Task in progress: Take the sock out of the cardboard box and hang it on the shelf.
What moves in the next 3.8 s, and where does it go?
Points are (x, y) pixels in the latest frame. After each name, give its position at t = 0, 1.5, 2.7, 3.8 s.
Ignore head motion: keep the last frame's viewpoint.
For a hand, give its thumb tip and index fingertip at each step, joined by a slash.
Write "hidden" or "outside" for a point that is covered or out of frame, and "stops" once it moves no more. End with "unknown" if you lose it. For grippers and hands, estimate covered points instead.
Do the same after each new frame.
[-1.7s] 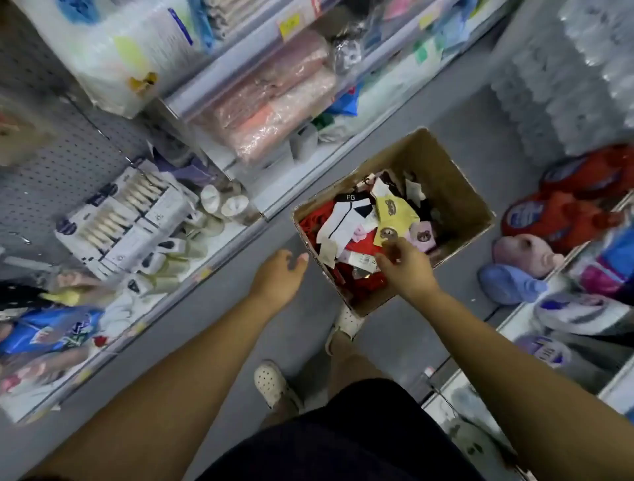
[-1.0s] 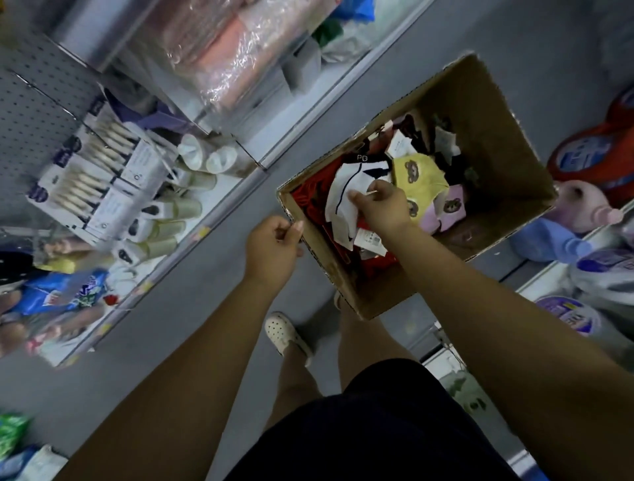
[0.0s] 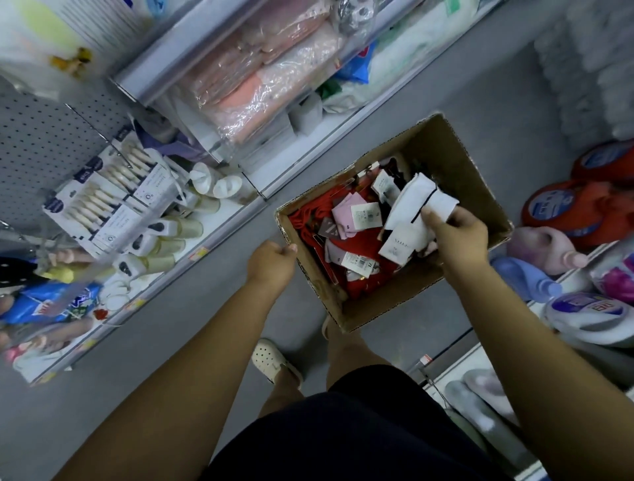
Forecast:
white sock with black trim: (416, 213) outside outside hidden
left hand: (294, 241)/(288, 259) outside outside unknown
right hand: (427, 207)/(429, 206) outside outside unknown

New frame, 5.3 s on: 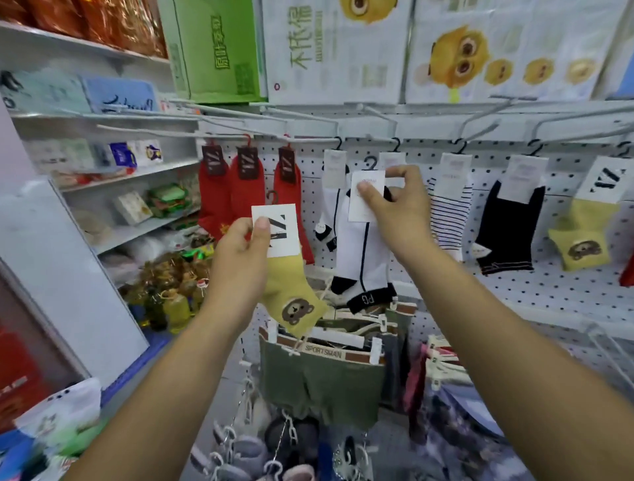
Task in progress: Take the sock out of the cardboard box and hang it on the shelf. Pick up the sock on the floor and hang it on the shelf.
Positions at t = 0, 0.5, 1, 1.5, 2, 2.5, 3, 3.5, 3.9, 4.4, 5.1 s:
white sock with black trim: (363, 248) (340, 208) (330, 199) (330, 199) (330, 199) (330, 199) (330, 199) hidden hidden hidden hidden
yellow bear sock: (285, 278) (261, 274) (298, 288) (548, 322) outside (602, 229) outside hidden hidden hidden hidden
left hand: (261, 216)/(274, 235) (241, 216)/(257, 217) (284, 220)/(297, 225) (548, 246)/(556, 259) (612, 154)/(567, 128) (597, 158)/(580, 137) (553, 254)/(529, 230) outside outside outside outside
right hand: (362, 183)/(383, 177) (325, 155)/(340, 146) (354, 188)/(344, 195) (586, 257)/(582, 254) outside outside outside outside outside outside outside

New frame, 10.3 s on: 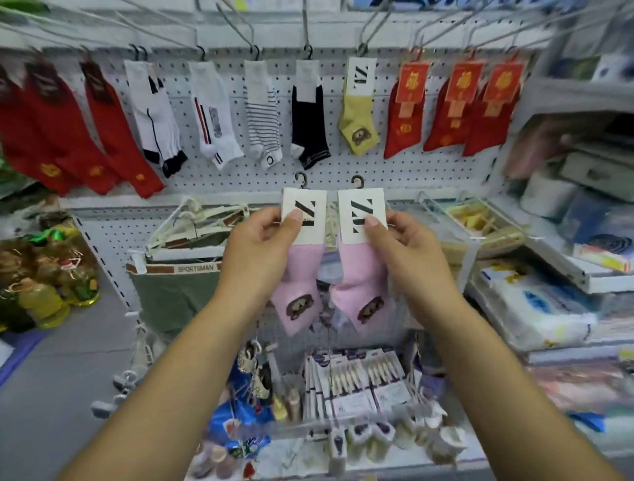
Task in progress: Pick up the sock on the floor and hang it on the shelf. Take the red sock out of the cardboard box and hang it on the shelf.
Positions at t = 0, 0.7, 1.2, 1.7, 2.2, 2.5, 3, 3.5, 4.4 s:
pink bear sock: (300, 263) (351, 146) (351, 131) (382, 113) (373, 108) (371, 105) (378, 107) hidden hidden
pink bear sock: (362, 263) (381, 100) (366, 95) (366, 95) hidden hidden hidden hidden hidden
left hand: (298, 210)/(307, 215) (337, 110)/(343, 121) (339, 95)/(345, 105) (328, 67)/(315, 61) (324, 57)/(312, 37) (324, 79)/(304, 50) (318, 250)/(311, 225) outside outside
right hand: (369, 219)/(362, 220) (382, 66)/(389, 48) (386, 75)/(386, 64) (388, 69)/(386, 53) (371, 65)/(370, 45) (370, 80)/(377, 53) (394, 250)/(398, 226) outside outside

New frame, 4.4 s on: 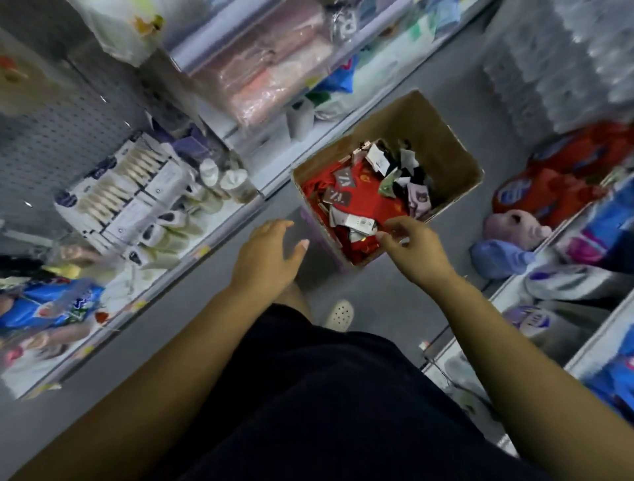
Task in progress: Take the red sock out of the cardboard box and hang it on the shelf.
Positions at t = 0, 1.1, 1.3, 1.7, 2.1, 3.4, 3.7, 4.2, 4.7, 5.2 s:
red sock with brown tag: (359, 204) (352, 192) (353, 189) (361, 187) (415, 181) outside outside hidden hidden hidden
red sock with brown tag: (359, 183) (359, 183) (353, 182) (362, 184) (375, 186) (14, 411) outside outside outside hidden
left hand: (305, 240)/(291, 223) (313, 159)/(312, 162) (313, 159)/(312, 162) (313, 157)/(307, 161) (372, 159)/(369, 177) outside outside outside unknown
right hand: (377, 234)/(383, 227) (349, 200)/(357, 194) (353, 193)/(361, 190) (364, 191)/(373, 190) (422, 175)/(433, 177) (15, 358)/(30, 366) outside outside unknown

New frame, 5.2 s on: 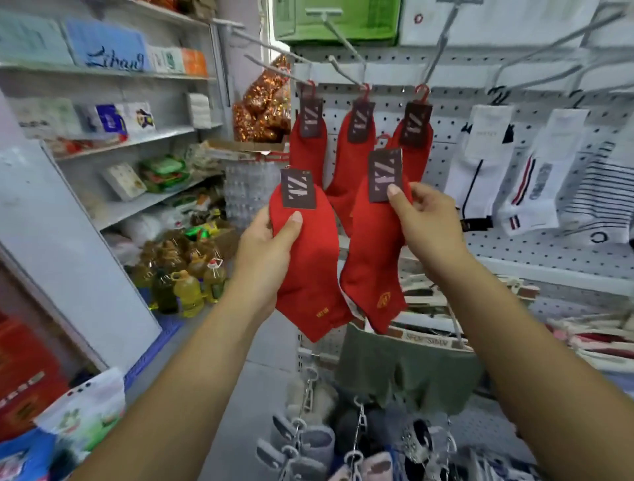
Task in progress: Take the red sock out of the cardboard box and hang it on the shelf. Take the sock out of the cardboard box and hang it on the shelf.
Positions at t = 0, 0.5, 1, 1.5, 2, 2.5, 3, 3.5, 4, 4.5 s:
red sock with brown tag: (376, 243) (288, 145) (283, 146) (283, 146) (283, 146) (283, 146) (283, 146) (283, 146) hidden hidden
red sock with brown tag: (309, 256) (305, 221) (312, 224) (379, 251) (440, 175) (428, 205) (404, 200) (404, 200) hidden hidden
left hand: (298, 215)/(299, 200) (275, 161)/(278, 147) (276, 167)/(280, 154) (368, 190)/(374, 180) (370, 103)/(360, 72) (365, 112)/(364, 83) (357, 170)/(351, 133) outside/(377, 442) outside outside
right hand: (391, 185)/(383, 199) (366, 118)/(360, 126) (359, 150)/(372, 150) (396, 176)/(397, 172) (446, 116)/(449, 104) (433, 128)/(435, 116) (405, 180)/(412, 168) outside outside unknown

